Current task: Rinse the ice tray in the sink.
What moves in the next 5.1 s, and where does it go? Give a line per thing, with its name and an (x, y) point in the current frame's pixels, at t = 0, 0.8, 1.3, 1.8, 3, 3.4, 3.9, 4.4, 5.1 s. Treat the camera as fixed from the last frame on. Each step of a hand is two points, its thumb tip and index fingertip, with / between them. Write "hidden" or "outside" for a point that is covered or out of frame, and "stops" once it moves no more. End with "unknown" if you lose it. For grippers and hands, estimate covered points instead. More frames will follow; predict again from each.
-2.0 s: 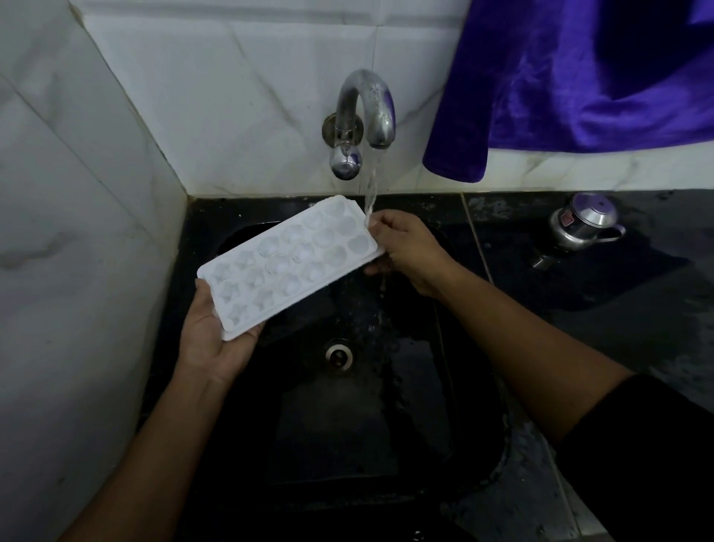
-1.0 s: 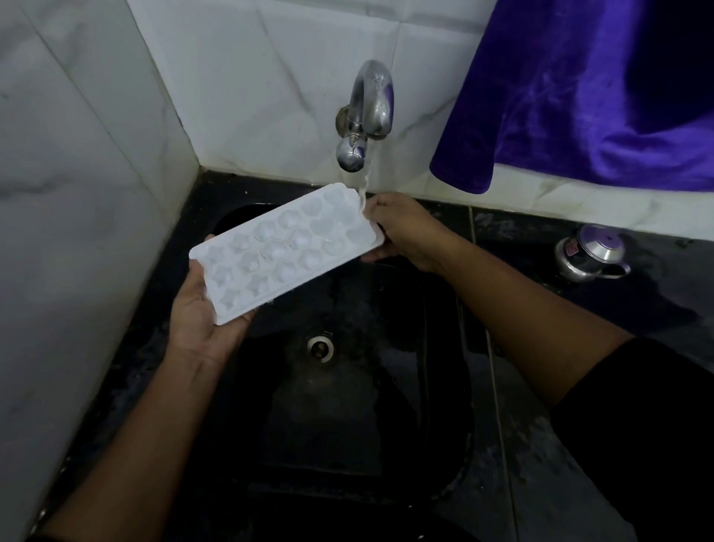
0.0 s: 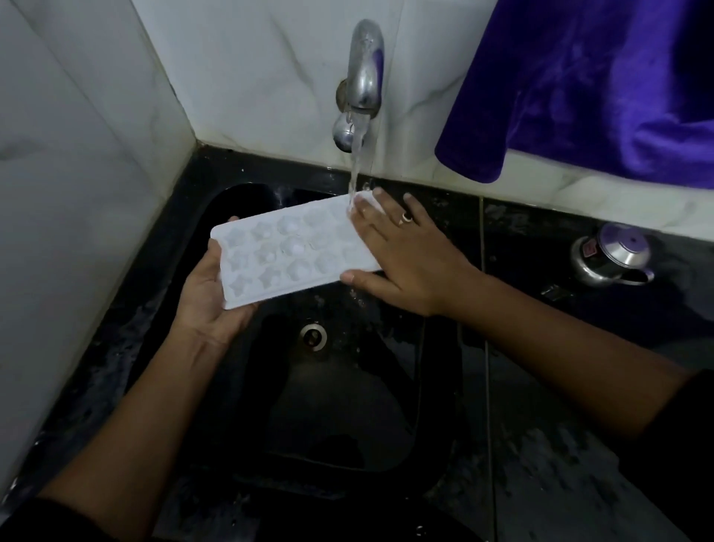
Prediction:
white plastic ice tray: (305, 248) (337, 240) (353, 236) (394, 239) (395, 242) (402, 252) (379, 256) (346, 276) (321, 260)
left hand: (222, 237)/(246, 223) (246, 223)/(288, 213) (268, 221)/(312, 213) (304, 216)/(348, 216) (305, 221)/(337, 209) (310, 228)/(350, 221) (288, 231)/(337, 232) (269, 236)/(307, 240) (254, 213)/(281, 215)
right hand: (345, 270)/(359, 208) (344, 273)/(352, 212) (350, 297)/(348, 235) (349, 269)/(353, 211) (335, 288)/(322, 246) (335, 269)/(326, 229) (327, 280)/(322, 240) (332, 259)/(337, 242) (323, 240)/(327, 238)

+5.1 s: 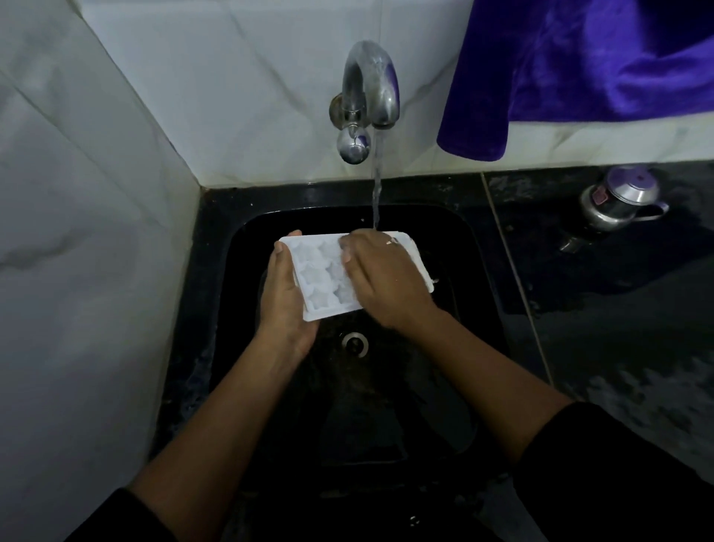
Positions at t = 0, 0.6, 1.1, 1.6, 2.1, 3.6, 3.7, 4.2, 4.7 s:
white plastic ice tray: (357, 270) (358, 266) (374, 261) (385, 261) (377, 261) (366, 261) (375, 265) (369, 264) (360, 254)
left hand: (288, 243)/(308, 238) (300, 236)/(314, 236) (321, 241)/(336, 236) (339, 236)/(353, 238) (336, 230)/(353, 233) (327, 234)/(344, 235) (335, 238)/(350, 239) (320, 235)/(338, 234) (320, 228)/(335, 228)
right hand: (357, 252)/(357, 249) (371, 264)/(393, 244) (366, 265)/(384, 242) (385, 256)/(409, 247) (355, 254)/(372, 248) (352, 253)/(366, 241) (369, 250)/(380, 235) (354, 252)/(376, 248) (357, 272)/(373, 273)

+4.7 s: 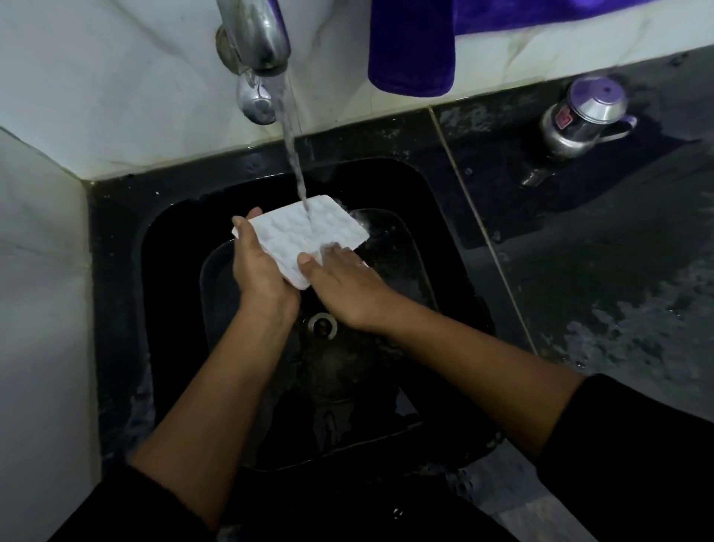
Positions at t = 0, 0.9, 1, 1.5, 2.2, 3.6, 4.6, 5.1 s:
white plastic ice tray: (302, 236) (322, 246) (312, 240) (304, 248) (274, 272) (291, 264) (276, 260) (281, 263)
left hand: (244, 215)/(266, 209) (261, 221)/(285, 215) (252, 217)/(277, 211) (253, 226)/(275, 219) (166, 271)/(206, 250) (181, 261)/(240, 255) (265, 260)/(264, 240) (270, 264)/(270, 242)
right hand: (302, 260)/(324, 252) (310, 213)/(319, 197) (286, 237)/(302, 211) (283, 248)/(296, 218) (316, 204)/(320, 220) (340, 185)/(327, 217) (309, 242)/(305, 255) (312, 234)/(312, 251)

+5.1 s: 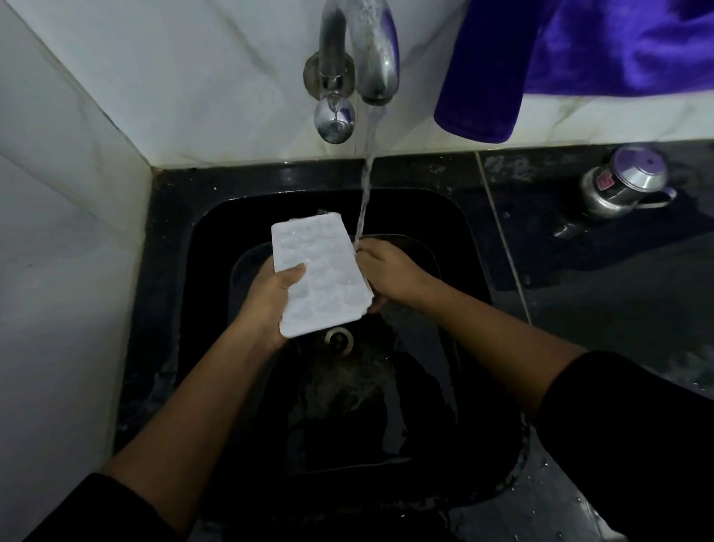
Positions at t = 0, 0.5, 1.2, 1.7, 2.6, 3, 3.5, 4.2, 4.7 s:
white plastic ice tray: (319, 270) (331, 282) (330, 283) (352, 276) (383, 261) (382, 265) (393, 285) (368, 304) (367, 282)
left hand: (309, 270)/(311, 250) (316, 281)/(319, 259) (313, 281)/(314, 261) (335, 275)/(337, 261) (341, 253)/(355, 252) (348, 263)/(343, 248) (345, 243)/(351, 242) (315, 219)/(325, 255) (291, 256)/(317, 263)
right hand: (353, 248)/(351, 264) (357, 236)/(354, 251) (356, 228)/(356, 242) (378, 256)/(373, 271) (399, 267)/(389, 267) (403, 255)/(395, 266) (419, 263)/(411, 276) (378, 274)/(376, 281) (390, 232)/(413, 238)

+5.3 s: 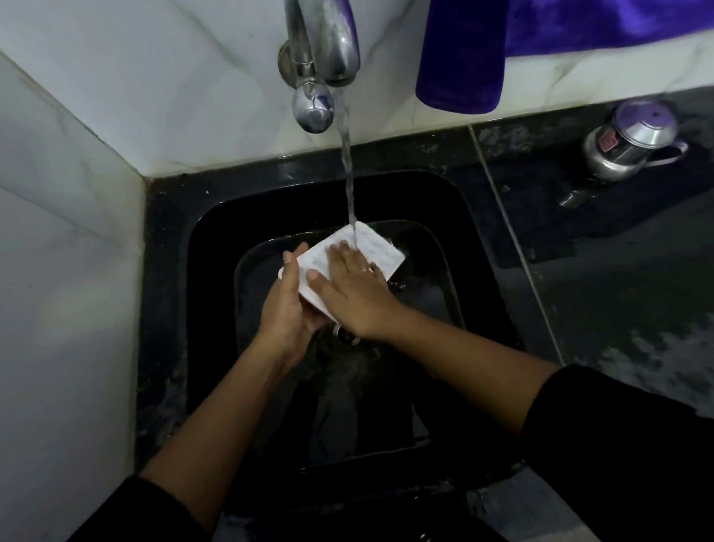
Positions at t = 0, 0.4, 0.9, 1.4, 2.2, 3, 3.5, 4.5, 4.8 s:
white plastic ice tray: (344, 269) (341, 266) (347, 281) (353, 275) (375, 275) (362, 258) (387, 253) (352, 262) (341, 267)
left hand: (291, 250)/(311, 241) (293, 250)/(312, 241) (287, 254)/(317, 248) (311, 237)/(295, 241) (349, 228)/(307, 216) (378, 228)/(329, 204) (381, 253)/(346, 220) (270, 234)/(318, 243) (278, 247)/(332, 249)
right hand: (312, 273)/(332, 247) (316, 264)/(327, 246) (360, 224)/(375, 229) (410, 226)/(382, 251) (434, 229)/(410, 246) (423, 218)/(400, 234) (452, 222)/(422, 231) (384, 184)/(386, 221) (332, 234)/(366, 224)

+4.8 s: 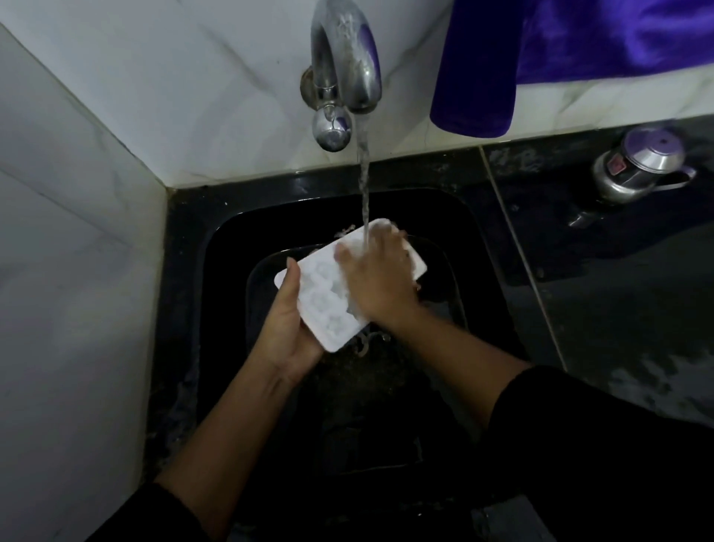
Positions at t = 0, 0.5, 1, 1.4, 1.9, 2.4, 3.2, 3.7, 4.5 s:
white plastic ice tray: (353, 279) (348, 282) (330, 293) (343, 261) (344, 271) (415, 234) (419, 212) (426, 220) (408, 230)
left hand: (292, 258)/(344, 262) (300, 264)/(347, 266) (243, 268)/(298, 273) (314, 244)/(284, 244) (322, 223)/(352, 230) (320, 227)/(359, 215) (314, 221)/(374, 208) (317, 226)/(381, 210) (292, 235)/(350, 214)
right hand: (344, 248)/(377, 238) (320, 271)/(344, 251) (384, 226)/(369, 246) (396, 202)/(370, 223) (359, 243)/(343, 243) (361, 285)/(362, 235) (375, 319)/(353, 254) (365, 269)/(351, 213) (359, 285)/(352, 217)

